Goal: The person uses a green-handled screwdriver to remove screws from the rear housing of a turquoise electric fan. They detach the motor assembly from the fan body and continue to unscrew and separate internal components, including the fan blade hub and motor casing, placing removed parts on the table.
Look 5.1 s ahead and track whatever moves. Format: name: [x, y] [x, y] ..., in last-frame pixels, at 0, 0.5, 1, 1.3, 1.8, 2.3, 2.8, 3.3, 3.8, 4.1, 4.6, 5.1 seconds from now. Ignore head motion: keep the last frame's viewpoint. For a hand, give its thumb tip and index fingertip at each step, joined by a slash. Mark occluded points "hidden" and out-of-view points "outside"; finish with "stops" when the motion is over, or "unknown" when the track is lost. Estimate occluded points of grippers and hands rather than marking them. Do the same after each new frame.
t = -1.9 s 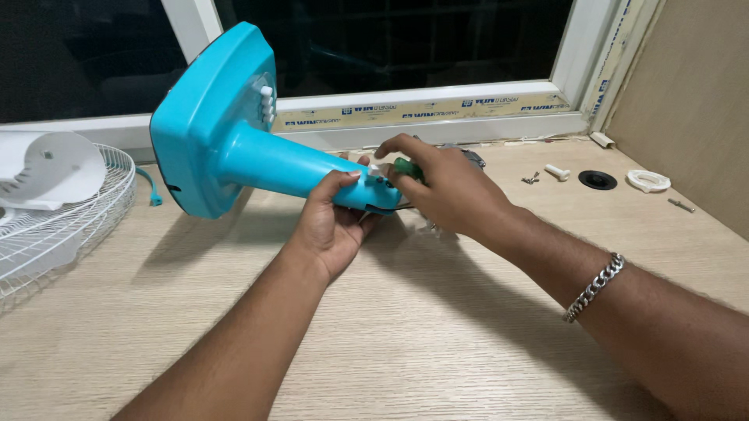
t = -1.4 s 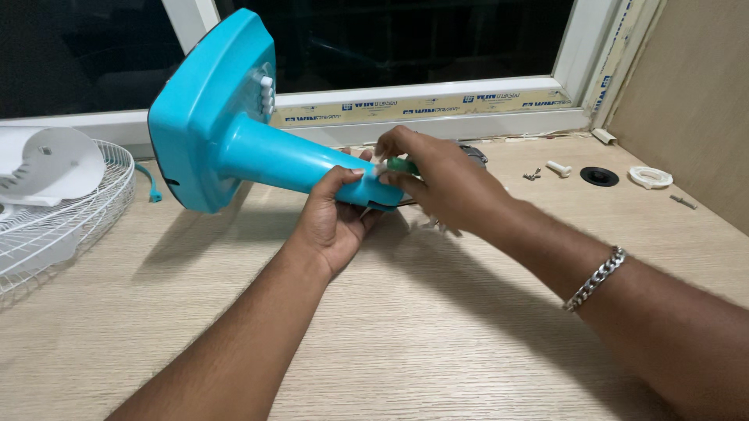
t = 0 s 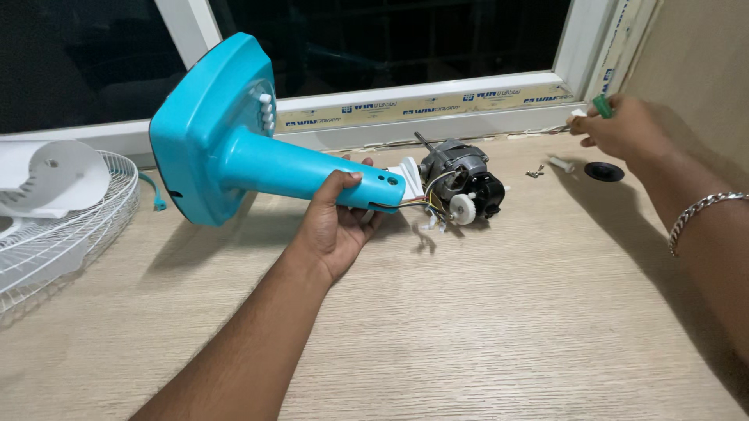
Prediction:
turquoise fan base and stand: [247, 153] [243, 157] [249, 154] [247, 149] [248, 149] [248, 152] [249, 150] [249, 156] [250, 151] [257, 136] [248, 160] [248, 158]
green-handled screwdriver: [598, 110] [582, 105] [461, 97] [417, 152] [419, 151] [419, 147] [415, 147] [411, 157] [402, 163] [401, 159] [395, 150] [398, 149]
white plastic wing knob: [577, 116] [529, 154] stops
right hand: [572, 125]/[581, 121] [565, 107]/[562, 115] [473, 70]/[468, 94] [406, 152]/[417, 151] [407, 152]/[416, 147] [409, 146]/[419, 144] [406, 150]/[408, 130] [422, 114]/[393, 100] [423, 74]/[426, 134] [400, 106]/[401, 129] [389, 150]/[385, 109] [389, 145]/[373, 110]

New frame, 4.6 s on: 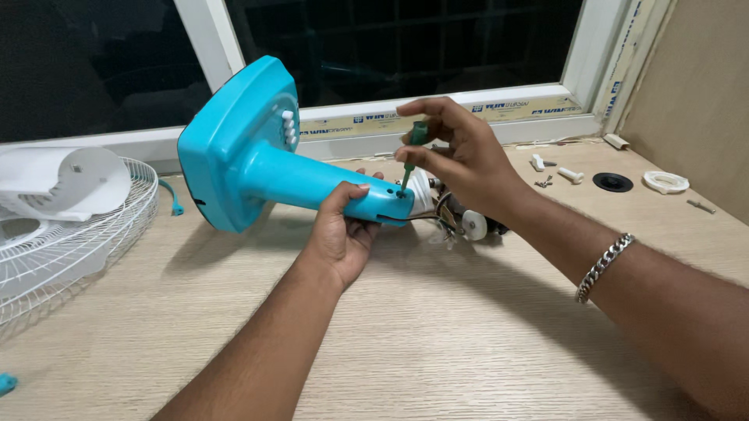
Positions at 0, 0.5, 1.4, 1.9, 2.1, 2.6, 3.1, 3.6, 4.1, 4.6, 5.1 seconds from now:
turquoise fan base and stand: [269, 166] [270, 163] [275, 172] [280, 168] [282, 159] [285, 149] [280, 150] [280, 150] [280, 154] [278, 158] [286, 165]
left hand: [363, 187]/[365, 171] [365, 186]/[366, 172] [361, 170]/[371, 195] [375, 184]/[376, 196] [378, 183]/[379, 188] [379, 185]/[372, 190] [377, 183]/[376, 190] [377, 185]/[380, 192] [378, 183]/[373, 193] [372, 183]/[378, 195] [366, 175]/[387, 193]
right hand: [405, 158]/[401, 119] [406, 153]/[390, 119] [408, 145]/[393, 110] [411, 148]/[396, 121] [408, 152]/[396, 135] [415, 151]/[406, 118] [424, 146]/[405, 117] [410, 160]/[399, 129] [414, 156]/[399, 120] [429, 145]/[403, 119] [408, 160]/[390, 125]

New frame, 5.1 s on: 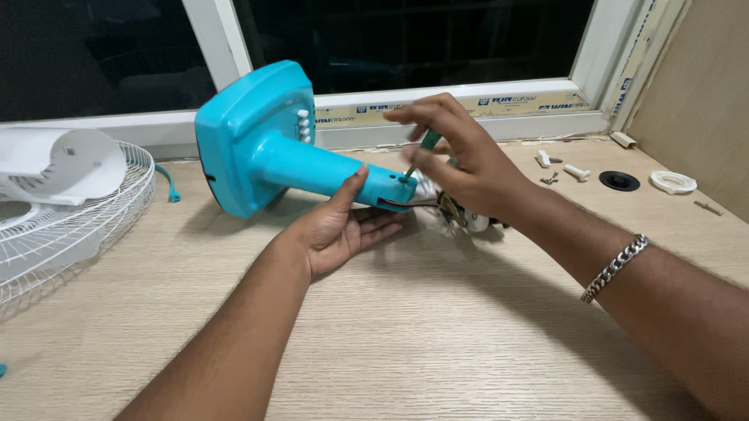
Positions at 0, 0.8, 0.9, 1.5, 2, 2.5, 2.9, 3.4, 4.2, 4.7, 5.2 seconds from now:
green-handled screwdriver: [423, 152] [457, 123] [457, 122] [457, 136] [448, 130] [436, 151] [428, 165] [430, 149] [473, 106] [460, 132] [455, 143]
long metal bolt: hidden hidden hidden hidden [407, 168] [406, 169] [406, 170] [406, 171] [413, 109] [410, 139] [412, 149]
small metal nut: hidden hidden hidden hidden hidden [392, 205] hidden hidden [398, 106] [401, 133] [405, 139]
left hand: [363, 168]/[385, 187] [402, 223]/[400, 207] [400, 220]/[400, 207] [393, 219]/[403, 221] [398, 207]/[403, 204] [392, 200]/[394, 203] [392, 210]/[395, 211] [406, 221]/[412, 223] [396, 109]/[391, 106] [400, 144]/[398, 136] [403, 145]/[400, 142]
right hand: [407, 153]/[390, 116] [460, 71]/[443, 103] [460, 75]/[443, 107] [449, 90]/[437, 121] [417, 136]/[415, 142] [410, 170]/[404, 156] [405, 181]/[394, 168] [400, 164]/[403, 154] [429, 118]/[424, 115] [419, 148]/[421, 148] [418, 156]/[412, 152]

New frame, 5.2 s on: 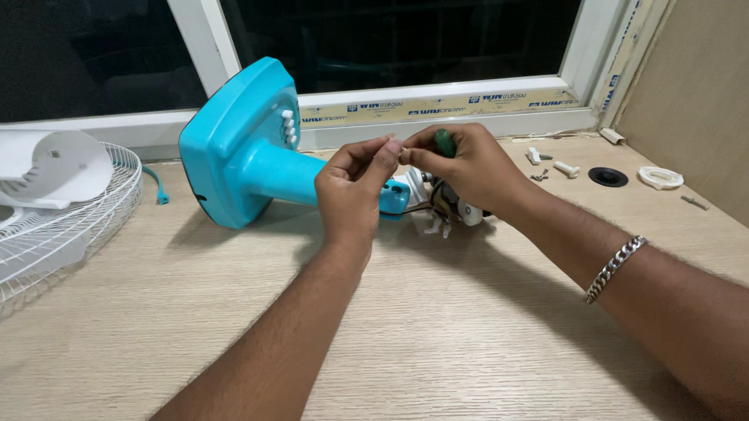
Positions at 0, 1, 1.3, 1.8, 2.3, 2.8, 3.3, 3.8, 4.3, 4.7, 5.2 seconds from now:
green-handled screwdriver: [445, 144] [433, 152] [434, 153] [438, 151] [439, 146] [438, 146] [430, 154] [439, 144] [434, 147] stops
left hand: [392, 147]/[390, 143] [388, 148]/[387, 141] [391, 148]/[381, 127] [389, 147]/[392, 133] [388, 145]/[364, 116] [380, 148]/[355, 116] [381, 141]/[347, 123] [401, 156]/[363, 102] [375, 143]/[351, 124] [370, 141]/[348, 125] [378, 140]/[359, 121]
right hand: [408, 157]/[402, 153] [404, 160]/[400, 155] [404, 155]/[398, 150] [407, 150]/[400, 158] [408, 147]/[399, 151] [405, 145]/[397, 148] [405, 159]/[401, 161] [404, 139]/[402, 150] [404, 147]/[402, 158] stops

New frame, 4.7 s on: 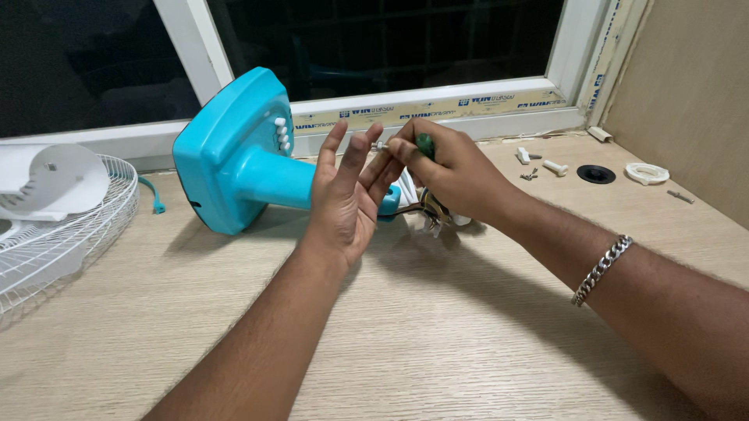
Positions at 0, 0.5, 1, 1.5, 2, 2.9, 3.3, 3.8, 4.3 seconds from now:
turquoise fan base and stand: [260, 172] [260, 172] [260, 172] [260, 172] [264, 167] [276, 158] [267, 150] [242, 163] [241, 161]
green-handled screwdriver: [425, 146] [424, 146] [431, 144] [462, 104] [576, 109] [526, 136] [491, 159] [482, 161] [492, 150]
fan motor assembly with white bracket and wires: [441, 205] [441, 205] [441, 205] [441, 205] [441, 205] [441, 205] [466, 180] [456, 183] [441, 185]
long metal bolt: [382, 146] [382, 153] [381, 153] [411, 108] hidden hidden [574, 161] stops
small metal nut: [380, 145] [382, 153] [386, 153] [415, 107] hidden hidden hidden hidden hidden
left hand: [363, 143]/[342, 128] [371, 142]/[353, 124] [385, 155]/[358, 115] [390, 161]/[366, 121] [376, 205]/[378, 234] [368, 174]/[373, 186] [341, 177]/[349, 188] [318, 200]/[304, 243] [422, 192]/[402, 143]
right hand: [396, 146]/[396, 158] [396, 148]/[398, 159] [399, 140]/[402, 154] [435, 102]/[435, 117] [564, 130]/[563, 127] [492, 143]/[495, 133] [461, 176]/[465, 146] [456, 177]/[462, 148] [462, 185]/[461, 148]

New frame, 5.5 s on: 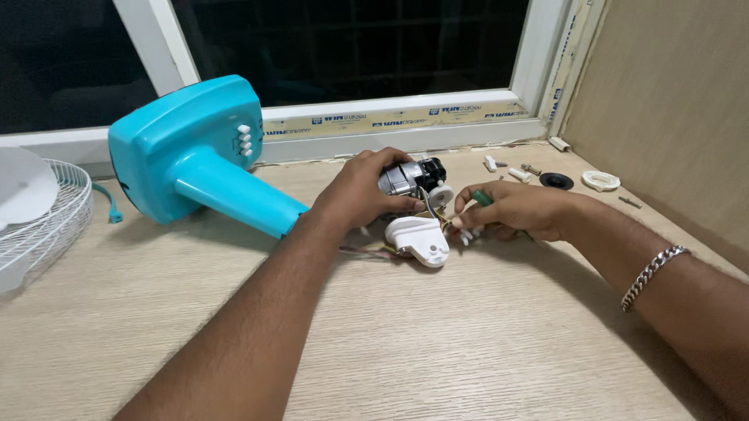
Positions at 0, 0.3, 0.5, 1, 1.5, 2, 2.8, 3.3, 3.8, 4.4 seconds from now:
green-handled screwdriver: [494, 208] [496, 198] [498, 187] [488, 219] [484, 198] [489, 178] [482, 152] [486, 145] [482, 150] [479, 153]
left hand: [422, 211]/[410, 160] [417, 203]/[403, 162] [408, 186]/[395, 167] [408, 162]/[400, 142] [427, 216]/[429, 168] [420, 183]/[408, 150] [417, 152]/[413, 130] [441, 171]/[428, 161] [401, 142]/[390, 141] [405, 147]/[388, 140]
right hand: [458, 221]/[459, 222] [463, 192]/[459, 212] [459, 197]/[464, 199] [462, 183]/[447, 188] [456, 171]/[447, 183] [459, 155]/[453, 158] [457, 115]/[454, 127] [455, 122]/[441, 113] [509, 122]/[491, 143] [476, 155]/[476, 149]

